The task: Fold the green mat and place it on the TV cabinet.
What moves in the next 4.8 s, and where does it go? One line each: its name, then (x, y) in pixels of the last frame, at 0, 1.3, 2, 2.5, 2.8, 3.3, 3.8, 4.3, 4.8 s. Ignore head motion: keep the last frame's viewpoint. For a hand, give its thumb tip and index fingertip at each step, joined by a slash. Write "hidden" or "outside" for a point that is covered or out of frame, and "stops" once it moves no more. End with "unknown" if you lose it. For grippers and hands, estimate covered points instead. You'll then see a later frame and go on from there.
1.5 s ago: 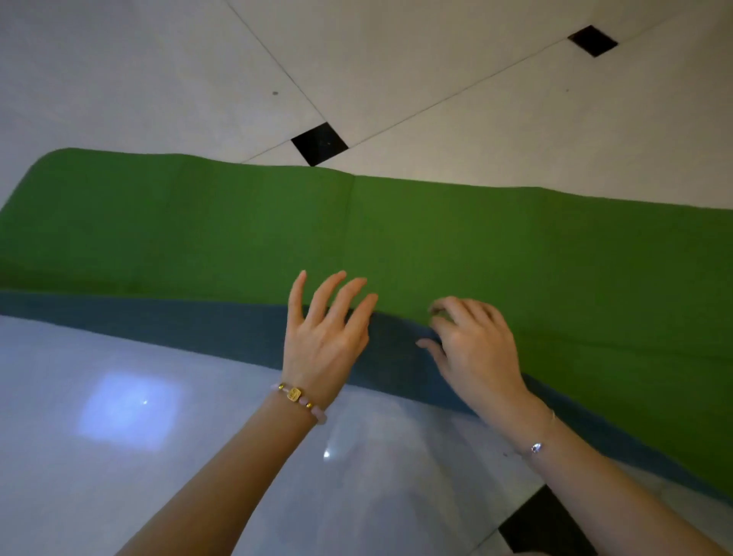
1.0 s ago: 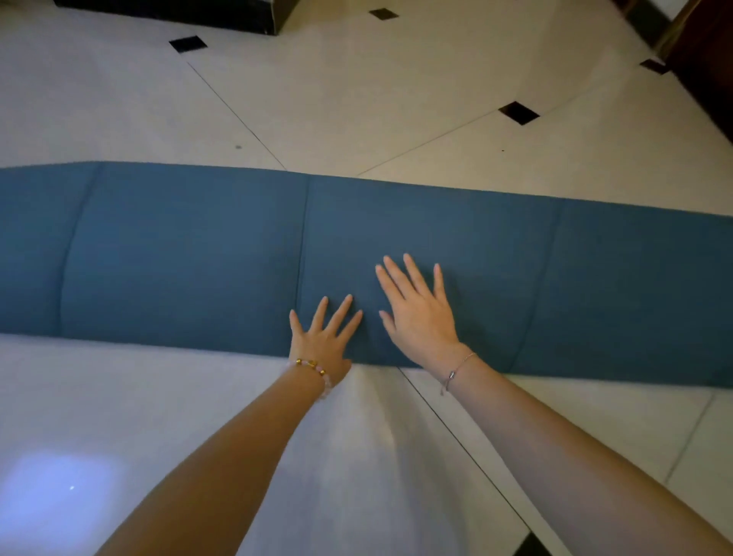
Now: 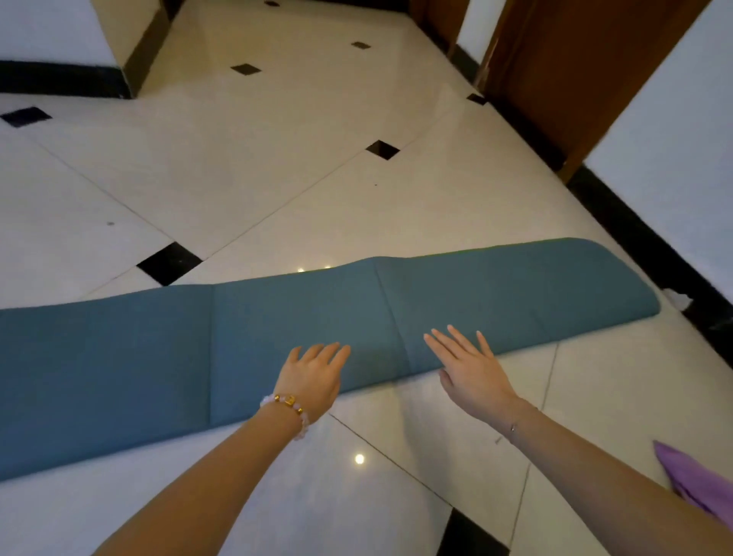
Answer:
green and blue-grey yoga mat: (304, 332) (454, 313) (431, 314) (402, 319) (392, 320) (395, 321) (406, 322) (405, 320) (323, 354)
left hand: (319, 402)/(335, 366) (516, 339)/(520, 317) (557, 344)/(567, 336) (438, 357)/(460, 321) (441, 367)/(455, 335) (468, 383)/(457, 341) (487, 382)/(458, 344) (463, 378)/(443, 351) (320, 390)/(296, 378)
right hand: (440, 362)/(426, 327) (610, 320)/(596, 321) (553, 326)/(545, 308) (526, 361)/(510, 338) (541, 355)/(524, 323) (508, 358)/(495, 334) (547, 337)/(544, 319) (556, 276)/(562, 266) (427, 281)/(438, 239)

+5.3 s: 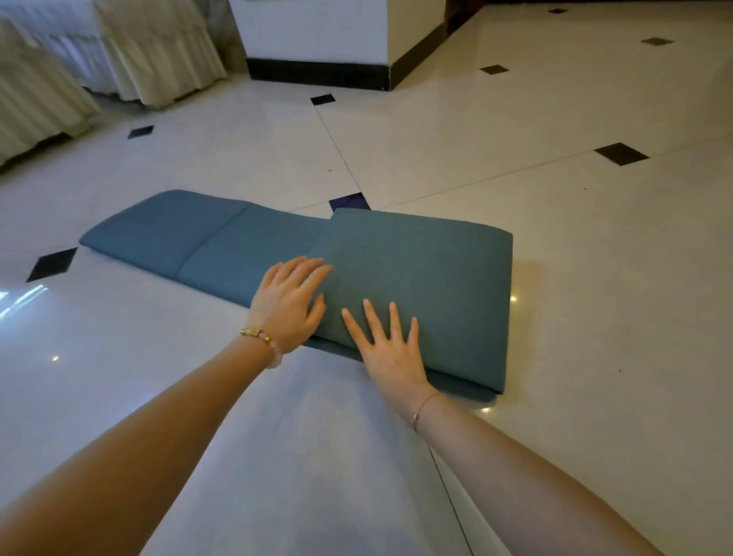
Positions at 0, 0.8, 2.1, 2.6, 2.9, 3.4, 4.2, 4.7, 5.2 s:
green and blue-grey yoga mat: (344, 269) (315, 272) (325, 263) (325, 260) (334, 265) (347, 267) (389, 301) (320, 255) (248, 240)
left hand: (323, 295)/(327, 269) (314, 390)/(333, 344) (307, 302)/(307, 294) (340, 333)/(358, 310) (350, 339)/(373, 306) (372, 355)/(402, 319) (410, 402)/(428, 378) (274, 241)/(287, 229) (245, 320)/(255, 279)
right hand: (373, 366)/(360, 326) (385, 388)/(370, 330) (391, 321)/(381, 333) (411, 346)/(404, 311) (426, 363)/(409, 322) (498, 382)/(459, 335) (579, 407)/(584, 399) (405, 228)/(425, 212) (291, 331)/(274, 295)

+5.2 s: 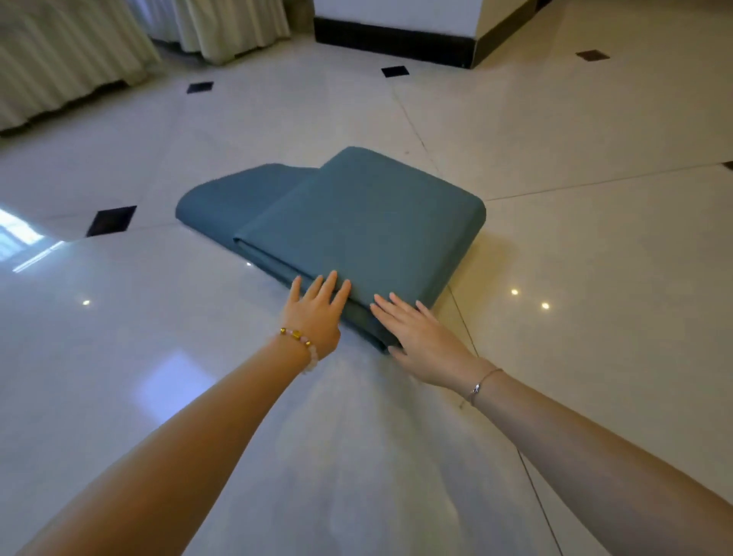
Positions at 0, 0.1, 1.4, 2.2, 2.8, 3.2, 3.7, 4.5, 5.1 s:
green and blue-grey yoga mat: (349, 229) (349, 233) (310, 208) (308, 212) (320, 222) (334, 251) (337, 254) (181, 131) (202, 172)
left hand: (333, 321)/(348, 274) (331, 316)/(342, 269) (254, 274)/(283, 245) (268, 262)/(291, 244) (285, 278)/(308, 249) (309, 324)/(333, 300) (301, 336)/(341, 295) (104, 189)/(104, 166) (193, 239)/(201, 205)
right hand: (389, 342)/(372, 297) (395, 340)/(374, 299) (301, 256)/(303, 225) (303, 276)/(328, 246) (386, 331)/(371, 277) (416, 369)/(435, 329) (483, 358)/(452, 368) (165, 171)/(168, 143) (238, 242)/(246, 213)

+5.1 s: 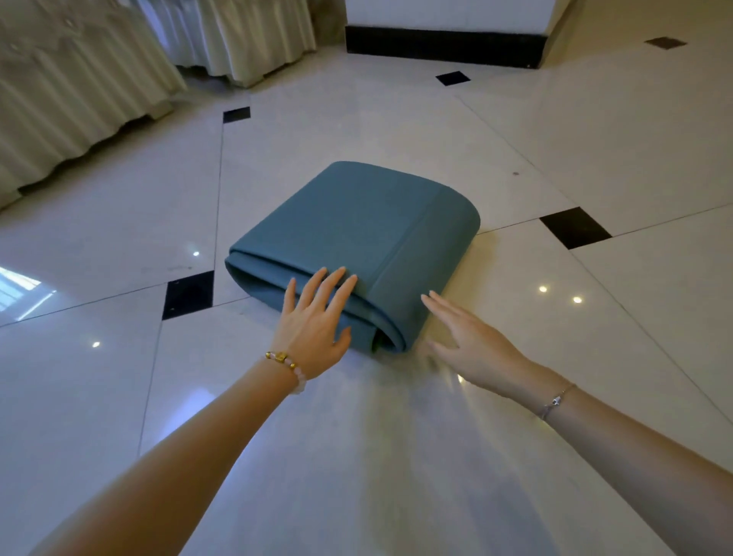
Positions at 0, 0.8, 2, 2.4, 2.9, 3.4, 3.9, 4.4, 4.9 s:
green and blue-grey yoga mat: (355, 241) (357, 249) (447, 264) (474, 274) (438, 283) (410, 261) (383, 264) (381, 276) (296, 55)
left hand: (348, 330)/(348, 281) (345, 356)/(362, 292) (503, 379)/(448, 219) (428, 286)/(479, 157) (428, 250)/(476, 162) (470, 220)/(447, 161) (441, 255)/(441, 157) (436, 270)/(435, 184) (445, 53)/outside
right hand: (426, 335)/(420, 290) (400, 350)/(411, 293) (547, 186)/(516, 191) (539, 218)/(508, 209) (547, 227)/(531, 178) (517, 288)/(517, 281) (528, 218)/(494, 231) (453, 268)/(457, 154) (569, 31)/outside

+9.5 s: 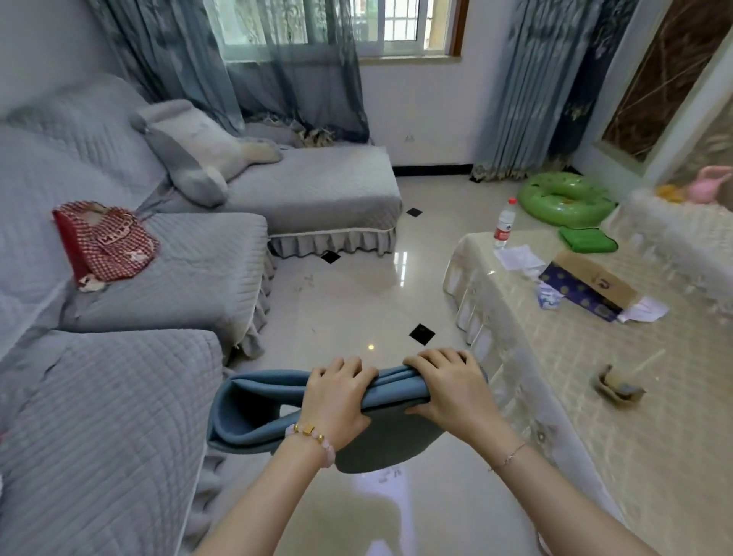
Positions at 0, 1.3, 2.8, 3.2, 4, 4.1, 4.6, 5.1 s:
green and blue-grey yoga mat: (344, 413) (392, 173) (483, 112) (530, 113) (620, 118) (632, 120) (696, 133) outside
left hand: (367, 419)/(375, 382) (402, 167)/(407, 154) (491, 112)/(501, 106) (537, 112)/(551, 108) (624, 116)/(643, 114) (635, 119)/(654, 117) (691, 133)/(716, 132) outside
right hand: (408, 422)/(409, 373) (413, 170)/(419, 161) (494, 118)/(505, 112) (540, 118)/(553, 114) (626, 124)/(644, 120) (639, 126)/(656, 123) (704, 138)/(722, 137) outside

